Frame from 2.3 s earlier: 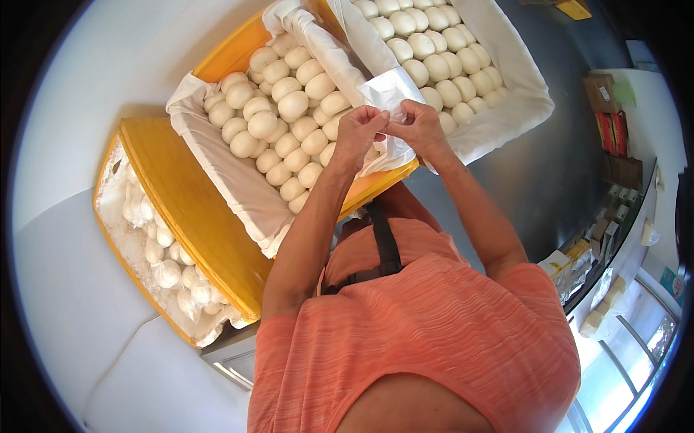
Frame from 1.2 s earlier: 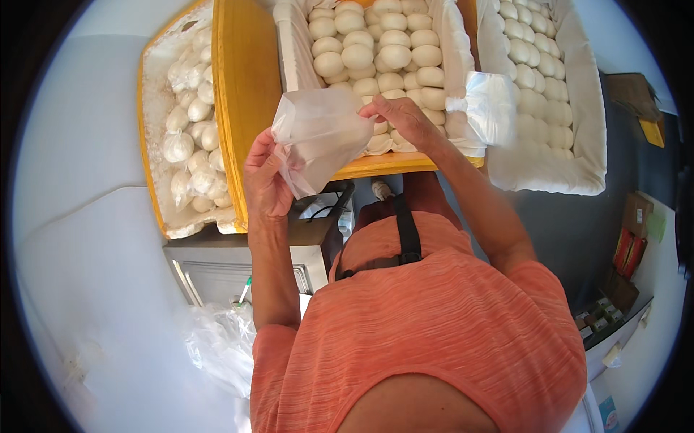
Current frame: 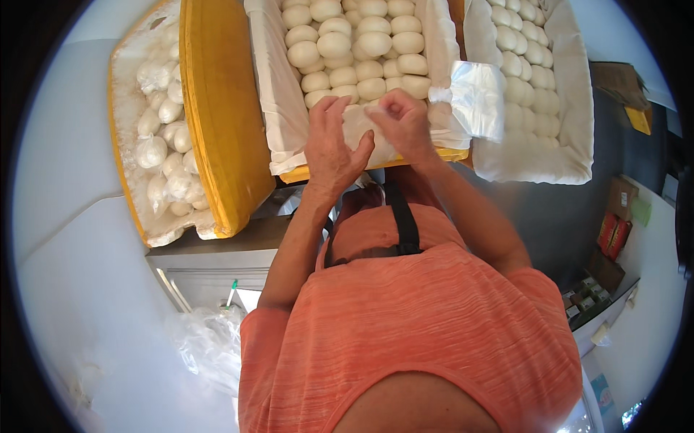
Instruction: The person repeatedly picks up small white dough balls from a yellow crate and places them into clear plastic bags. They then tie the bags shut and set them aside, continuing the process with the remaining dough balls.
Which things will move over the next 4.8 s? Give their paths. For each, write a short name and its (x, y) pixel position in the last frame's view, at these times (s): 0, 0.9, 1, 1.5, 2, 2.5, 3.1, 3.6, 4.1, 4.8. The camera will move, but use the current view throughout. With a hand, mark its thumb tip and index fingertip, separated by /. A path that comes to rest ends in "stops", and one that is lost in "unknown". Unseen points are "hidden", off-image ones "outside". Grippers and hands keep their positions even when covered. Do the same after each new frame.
clear plastic bag: (359, 124) (340, 146) (335, 144) (327, 138) (320, 136) (345, 133) (332, 143) (348, 147) (351, 183) hidden
pair of white dough balls: (407, 66) (406, 69) (406, 70) (397, 93) (333, 140) (336, 136) (332, 154) (347, 151) (348, 191) hidden
left hand: (364, 128)/(351, 106) (306, 160)/(298, 157) (303, 158)/(296, 155) (292, 133)/(293, 139) (330, 151)/(326, 158) (310, 135)/(306, 127) (318, 134)/(294, 79) (286, 144)/(295, 118) (343, 188)/(332, 142) (209, 129)/(184, 99)
right hand: (366, 115)/(379, 116) (409, 92)/(406, 86) (408, 97)/(405, 91) (391, 120)/(383, 103) (335, 138)/(328, 132) (400, 135)/(403, 125) (328, 131)/(329, 97) (401, 124)/(397, 116) (361, 171)/(348, 142) (497, 107)/(488, 105)

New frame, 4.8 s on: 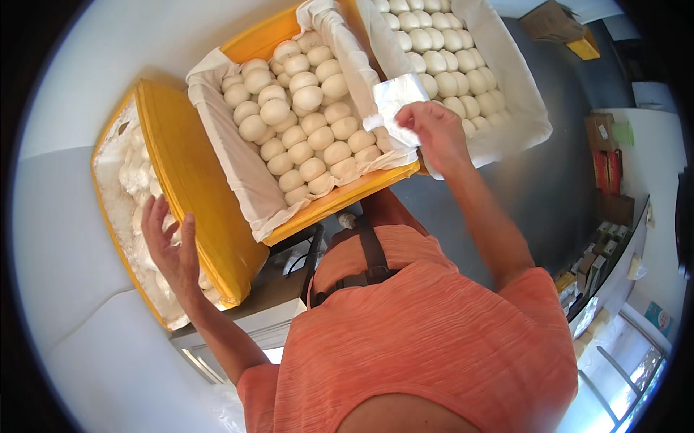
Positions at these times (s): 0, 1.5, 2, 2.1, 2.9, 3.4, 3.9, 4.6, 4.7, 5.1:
clear plastic bag: hidden (296, 148) (285, 186) (286, 195) (311, 174) (316, 174) (299, 161) (301, 180) (290, 189) (259, 224)
pair of white dough balls: (306, 91) (306, 91) (306, 91) (306, 91) (306, 91) (306, 100) (311, 94) (296, 181) (286, 189) (251, 227)
left hand: (186, 215)/(161, 195) (261, 150)/(260, 141) (283, 212)/(267, 204) (282, 214)/(275, 211) (280, 183)/(274, 178) (293, 191)/(286, 189) (275, 166)/(275, 173) (261, 197)/(262, 193) (246, 201)/(246, 195) (209, 238)/(201, 220)
right hand: (411, 113)/(403, 115) (361, 123)/(358, 119) (291, 210)/(299, 203) (292, 218)/(302, 210) (321, 129)/(318, 108) (320, 120)/(303, 108) (332, 72)/(306, 78) (355, 180)/(351, 169) (348, 177)/(343, 173) (326, 206)/(323, 208)

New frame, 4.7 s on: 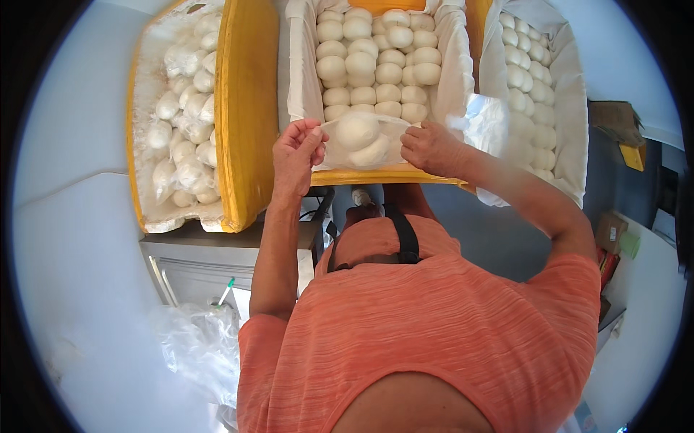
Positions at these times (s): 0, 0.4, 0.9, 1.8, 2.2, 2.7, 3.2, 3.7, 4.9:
clear plastic bag: (363, 141) (341, 158) (369, 175) (374, 194) (348, 192) hidden hidden hidden hidden
pair of white dough balls: (362, 139) (334, 159) (365, 179) (373, 207) (346, 199) hidden hidden hidden hidden
left hand: (317, 129)/(318, 123) (275, 145)/(277, 122) (347, 174)/(337, 130) (375, 191)/(368, 140) (335, 201)/(326, 186) (163, 91)/(130, 70) (400, 110)/(402, 87) (458, 140)/(459, 127) (377, 94)/(376, 90)
right hand: (417, 158)/(414, 152) (410, 174)/(410, 175) (373, 169)/(378, 142) (393, 186)/(376, 152) (373, 190)/(367, 172) (500, 128)/(502, 124) (511, 141)/(515, 141) (515, 143)/(512, 142) (453, 127)/(454, 119)

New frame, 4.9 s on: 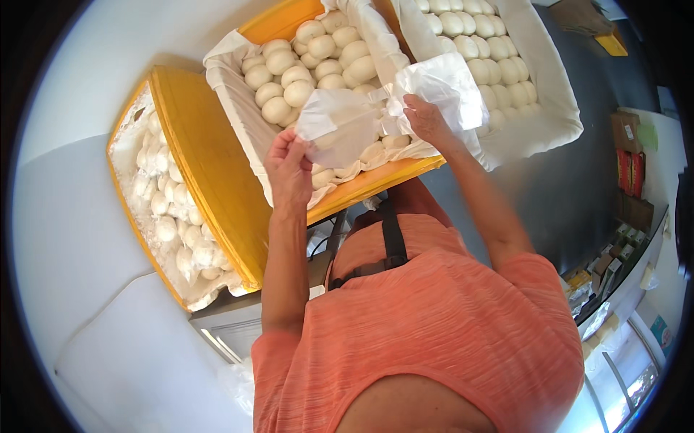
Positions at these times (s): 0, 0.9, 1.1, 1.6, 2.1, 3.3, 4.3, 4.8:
stack of clear plastic bags: (442, 92) (358, 123) stops
clear plastic bag: (339, 124) (290, 199) (306, 203) (325, 196) (347, 170) (321, 177) (315, 197) (329, 185)
pair of white dough balls: (358, 61) (358, 61) (358, 61) (358, 61) (353, 63) (322, 176) (308, 204) (324, 193)
left hand: (302, 135)/(300, 131) (289, 223)/(289, 223) (289, 219)/(294, 223) (308, 189)/(297, 179) (321, 184)/(315, 182) (308, 181)/(307, 186) (304, 202)/(295, 188) (324, 213)/(322, 216)
right hand: (406, 112)/(403, 102) (304, 224)/(314, 214) (315, 191)/(324, 187) (331, 189)/(338, 182) (365, 89)/(342, 71) (333, 176)/(334, 153) (312, 200)/(298, 174) (331, 161)/(321, 153)

